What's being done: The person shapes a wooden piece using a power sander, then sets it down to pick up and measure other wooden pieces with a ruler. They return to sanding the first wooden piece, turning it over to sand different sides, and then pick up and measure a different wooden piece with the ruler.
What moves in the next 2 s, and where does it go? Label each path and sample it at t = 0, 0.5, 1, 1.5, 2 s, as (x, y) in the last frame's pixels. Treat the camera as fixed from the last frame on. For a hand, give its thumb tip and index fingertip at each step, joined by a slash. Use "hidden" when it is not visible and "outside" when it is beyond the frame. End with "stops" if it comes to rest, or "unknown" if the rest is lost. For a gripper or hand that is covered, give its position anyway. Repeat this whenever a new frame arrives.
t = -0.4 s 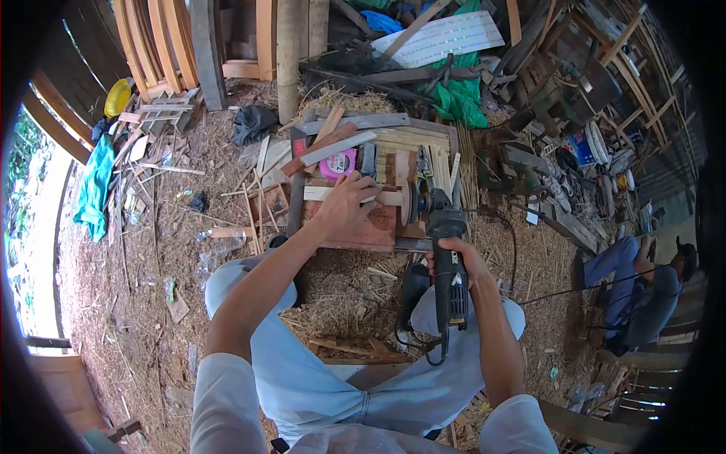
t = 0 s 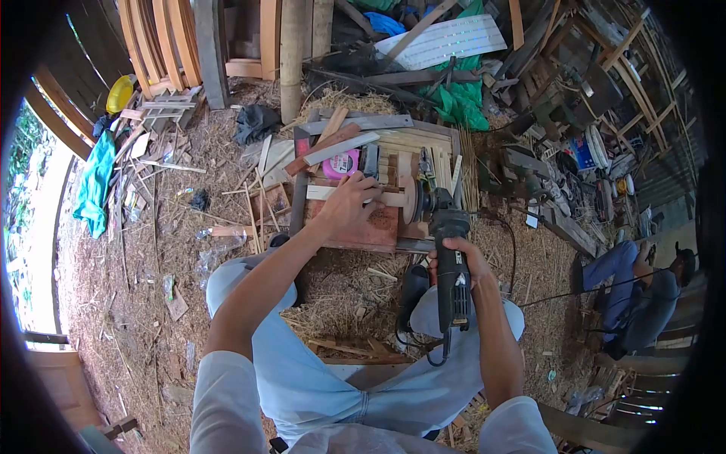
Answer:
black power sander: (449, 255) (453, 251) (496, 238) (500, 243) (504, 241)
pale wooden strip: (356, 196) (359, 193) (352, 149) stops
left hand: (373, 203)/(379, 192) (379, 201)/(382, 186) (372, 158)/(374, 143) (444, 219)/(427, 220) (417, 200)/(407, 200)
right hand: (446, 238)/(435, 249) (451, 235)/(442, 242) (495, 223)/(494, 224) (502, 227)/(505, 227) (504, 230)/(505, 227)

